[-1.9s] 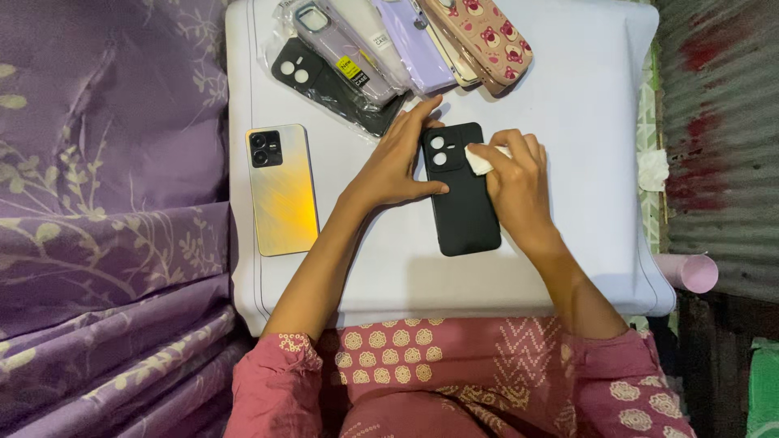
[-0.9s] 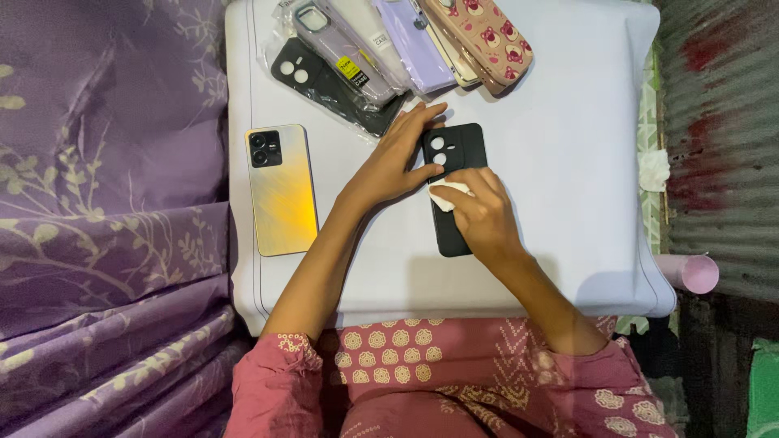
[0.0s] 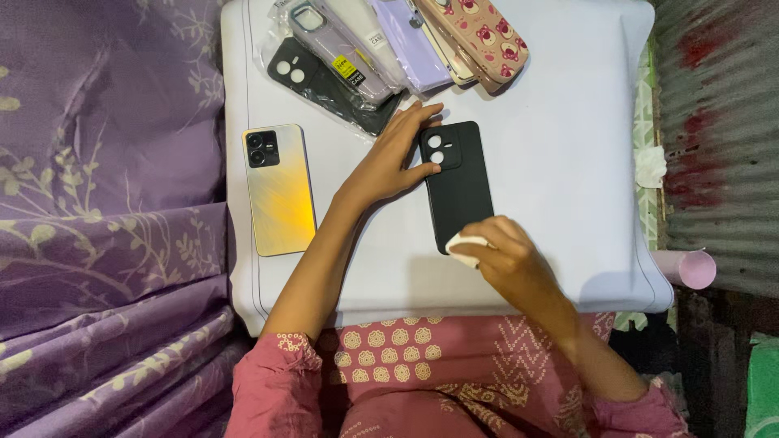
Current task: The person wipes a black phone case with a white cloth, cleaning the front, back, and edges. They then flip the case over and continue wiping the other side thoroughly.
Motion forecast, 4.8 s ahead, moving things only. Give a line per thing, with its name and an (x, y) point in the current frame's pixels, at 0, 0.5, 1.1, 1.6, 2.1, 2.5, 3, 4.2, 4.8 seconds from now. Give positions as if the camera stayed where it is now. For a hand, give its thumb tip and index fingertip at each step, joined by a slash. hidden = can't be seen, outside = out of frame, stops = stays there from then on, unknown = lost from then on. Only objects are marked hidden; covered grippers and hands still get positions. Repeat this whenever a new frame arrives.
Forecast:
black phone case: (458, 187) (458, 187) (458, 187) (458, 187) (458, 187) (458, 187) (458, 187) (455, 191) (437, 175)
white wiping cloth: (464, 248) (469, 245) (462, 240) (462, 244) (450, 256) (442, 241) (469, 178) (477, 144) (477, 137)
left hand: (436, 171)/(438, 106) (435, 172)/(438, 107) (436, 171)/(440, 107) (436, 170)/(440, 108) (434, 172)/(440, 113) (434, 172)/(439, 112) (432, 171)/(438, 112) (436, 172)/(428, 117) (439, 180)/(421, 125)
right hand: (476, 251)/(455, 245) (482, 247)/(461, 242) (475, 243)/(454, 233) (476, 249)/(453, 239) (466, 262)/(443, 249) (457, 247)/(436, 240) (478, 186)/(459, 177) (488, 153)/(466, 138) (474, 138)/(468, 126)

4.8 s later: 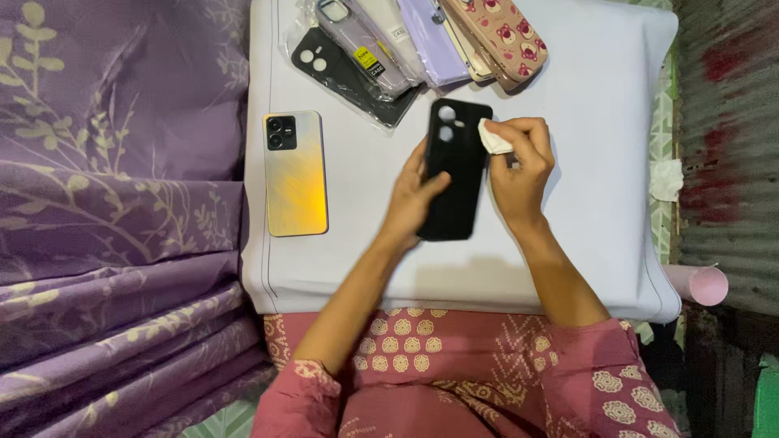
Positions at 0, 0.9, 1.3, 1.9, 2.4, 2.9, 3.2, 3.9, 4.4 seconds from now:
black phone case: (454, 170) (417, 148) stops
white wiping cloth: (494, 137) (411, 150) (401, 170) (424, 145) (401, 200) (407, 214) (404, 209) (403, 202) (411, 177)
left hand: (455, 176)/(442, 124) (375, 113)/(427, 121) (384, 119)/(430, 122) (383, 108)/(428, 110) (379, 111)/(435, 114) (382, 108)/(440, 115) (382, 107)/(441, 115) (384, 115)/(437, 120) (384, 116)/(436, 119)
right hand: (492, 139)/(486, 126) (420, 157)/(396, 140) (419, 173)/(392, 156) (428, 164)/(407, 145) (418, 202)/(393, 187) (413, 219)/(398, 216) (401, 221)/(390, 216) (422, 197)/(396, 187) (428, 182)/(401, 168)

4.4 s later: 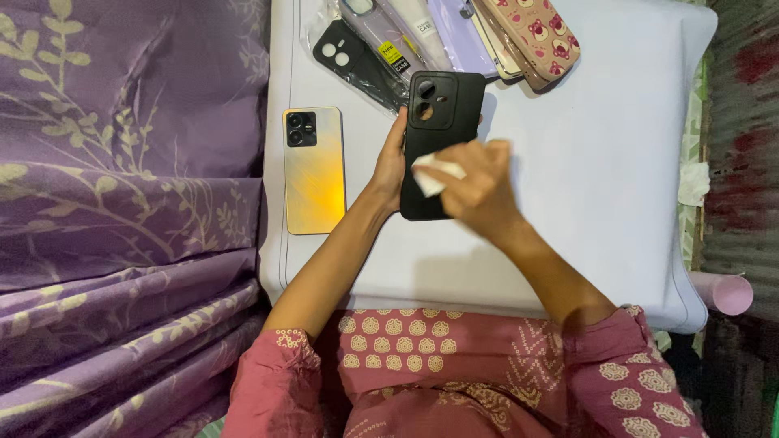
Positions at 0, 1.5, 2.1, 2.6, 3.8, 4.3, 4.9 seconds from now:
black phone case: (441, 146) (446, 164) (445, 151) (449, 157) (447, 155) (449, 160) (451, 166)
white wiping cloth: (433, 174) (510, 122) (480, 147) (452, 162) (487, 147) (491, 133) (497, 136)
left hand: (404, 108)/(459, 112) (421, 117)/(473, 130) (411, 112)/(457, 115) (418, 119)/(451, 117) (412, 115)/(460, 116) (421, 117)/(465, 114) (426, 119)/(472, 120)
right hand: (450, 179)/(423, 165) (523, 137)/(493, 117) (482, 161)/(459, 146) (455, 166)/(443, 149) (490, 158)/(471, 141) (497, 145)/(479, 129) (506, 144)/(485, 123)

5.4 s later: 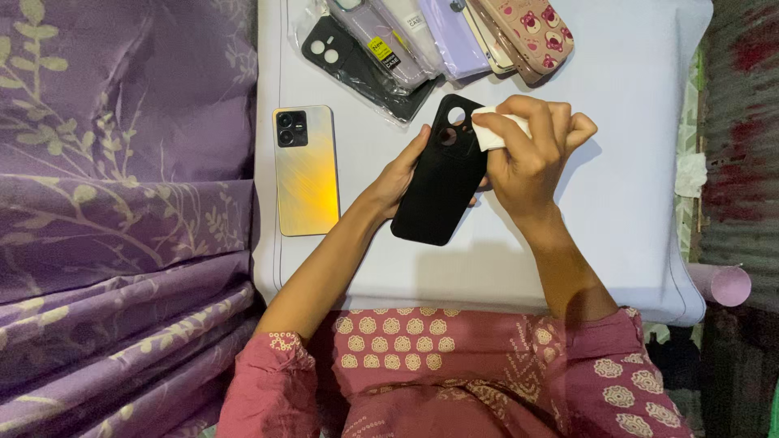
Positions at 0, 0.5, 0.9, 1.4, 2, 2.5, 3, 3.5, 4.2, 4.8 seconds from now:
black phone case: (446, 170) (445, 174) (447, 178) (437, 179) (439, 190) (438, 190) (440, 177) (438, 170) stops
white wiping cloth: (495, 129) (502, 129) (489, 125) (477, 145) (478, 148) (490, 128) (495, 125) (486, 130) (436, 173) (418, 199)
left hand: (423, 124)/(476, 140) (430, 127)/(482, 152) (432, 134)/(480, 153) (431, 132)/(471, 175) (446, 160)/(470, 132) (445, 165)/(473, 133) (422, 139)/(477, 143) (409, 136)/(461, 135) (404, 108)/(456, 92) (403, 105)/(453, 88)
right hand: (504, 138)/(481, 117) (509, 140)/(483, 120) (497, 132)/(473, 109) (480, 144)/(462, 126) (477, 151)/(456, 137) (482, 134)/(470, 117) (493, 126)/(478, 111) (486, 140)/(470, 121) (441, 179)/(422, 160) (434, 206)/(412, 193)

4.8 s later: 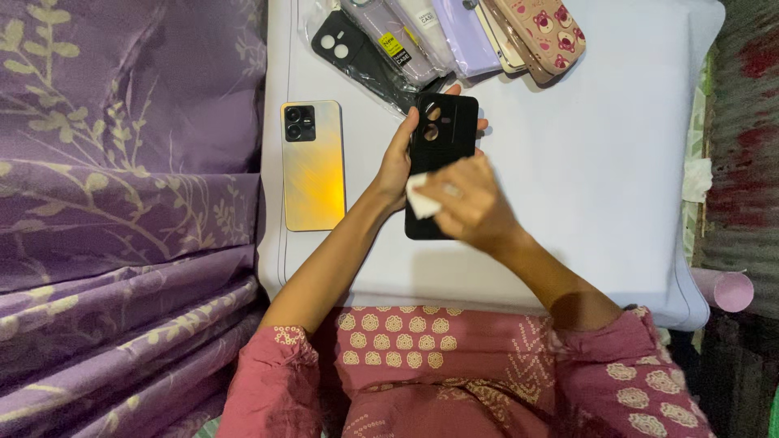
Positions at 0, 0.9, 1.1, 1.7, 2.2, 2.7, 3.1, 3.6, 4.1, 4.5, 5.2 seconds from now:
white wiping cloth: (424, 196) (443, 228) (439, 223) (438, 225) (450, 225) (443, 195) (429, 199) (431, 224) (481, 170) (491, 140) (492, 137)
left hand: (411, 101)/(461, 85) (411, 99)/(462, 86) (411, 100)/(462, 85) (414, 101)/(465, 89) (415, 102)/(468, 92) (418, 105)/(471, 94) (417, 104)/(469, 92) (416, 102)/(469, 89) (420, 102)/(474, 94) (424, 104)/(478, 98) (427, 102)/(482, 100)
right hand: (439, 204)/(418, 190) (449, 236)/(430, 231) (443, 233)/(426, 229) (437, 250)/(424, 239) (453, 224)/(440, 221) (453, 197)/(428, 190) (435, 201)/(414, 196) (442, 233)/(419, 233) (485, 176)/(462, 171) (494, 149)/(476, 148) (491, 147)/(479, 146)

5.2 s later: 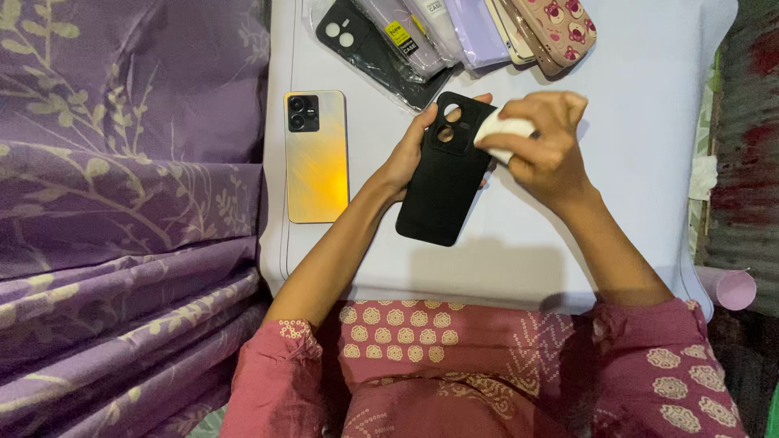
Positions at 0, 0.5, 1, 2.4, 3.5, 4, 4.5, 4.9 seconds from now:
black phone case: (447, 169) (445, 168) (451, 166) (446, 163) (447, 166) (426, 166) stops
white wiping cloth: (500, 135) (454, 195) (444, 167) (443, 230) (440, 212) (463, 211) (428, 231) (436, 213)
left hand: (436, 98)/(492, 97) (428, 101)/(484, 97) (426, 99)/(482, 92) (422, 97)/(478, 89) (428, 100)/(482, 95) (415, 108)/(462, 85) (446, 123)/(446, 97) (450, 123)/(449, 97)
right hand: (499, 145)/(487, 145) (459, 201)/(442, 200) (447, 176)/(430, 154) (454, 240)/(432, 236) (447, 212)/(425, 210) (458, 218)/(446, 204) (424, 251)/(406, 234) (437, 226)/(415, 210)

